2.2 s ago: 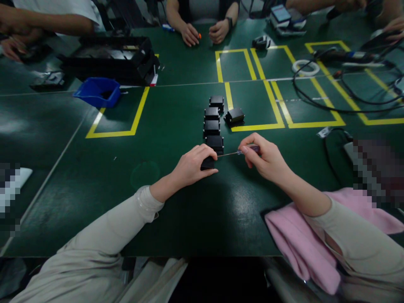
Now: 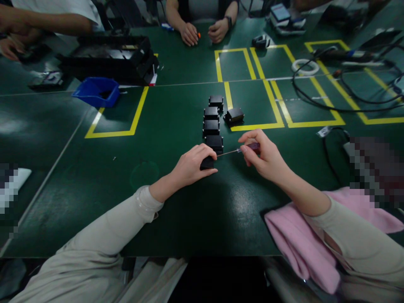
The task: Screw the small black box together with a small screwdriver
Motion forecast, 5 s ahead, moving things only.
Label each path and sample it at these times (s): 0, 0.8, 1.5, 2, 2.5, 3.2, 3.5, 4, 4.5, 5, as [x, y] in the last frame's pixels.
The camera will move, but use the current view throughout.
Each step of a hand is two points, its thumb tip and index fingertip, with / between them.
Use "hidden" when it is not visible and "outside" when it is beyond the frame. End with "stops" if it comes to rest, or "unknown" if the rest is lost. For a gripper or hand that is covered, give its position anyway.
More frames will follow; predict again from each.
small screwdriver with purple handle: [242, 150] [242, 150] [241, 151] [242, 150] [242, 152] [231, 147] [231, 144] [234, 146] stops
right hand: [239, 147]/[241, 144] [240, 147]/[240, 147] [238, 148]/[241, 150] [239, 148]/[240, 147] [238, 146]/[241, 149] [227, 140]/[231, 144] [227, 137]/[230, 137] [228, 139]/[234, 143] [230, 140]/[234, 143] [232, 140]/[234, 142]

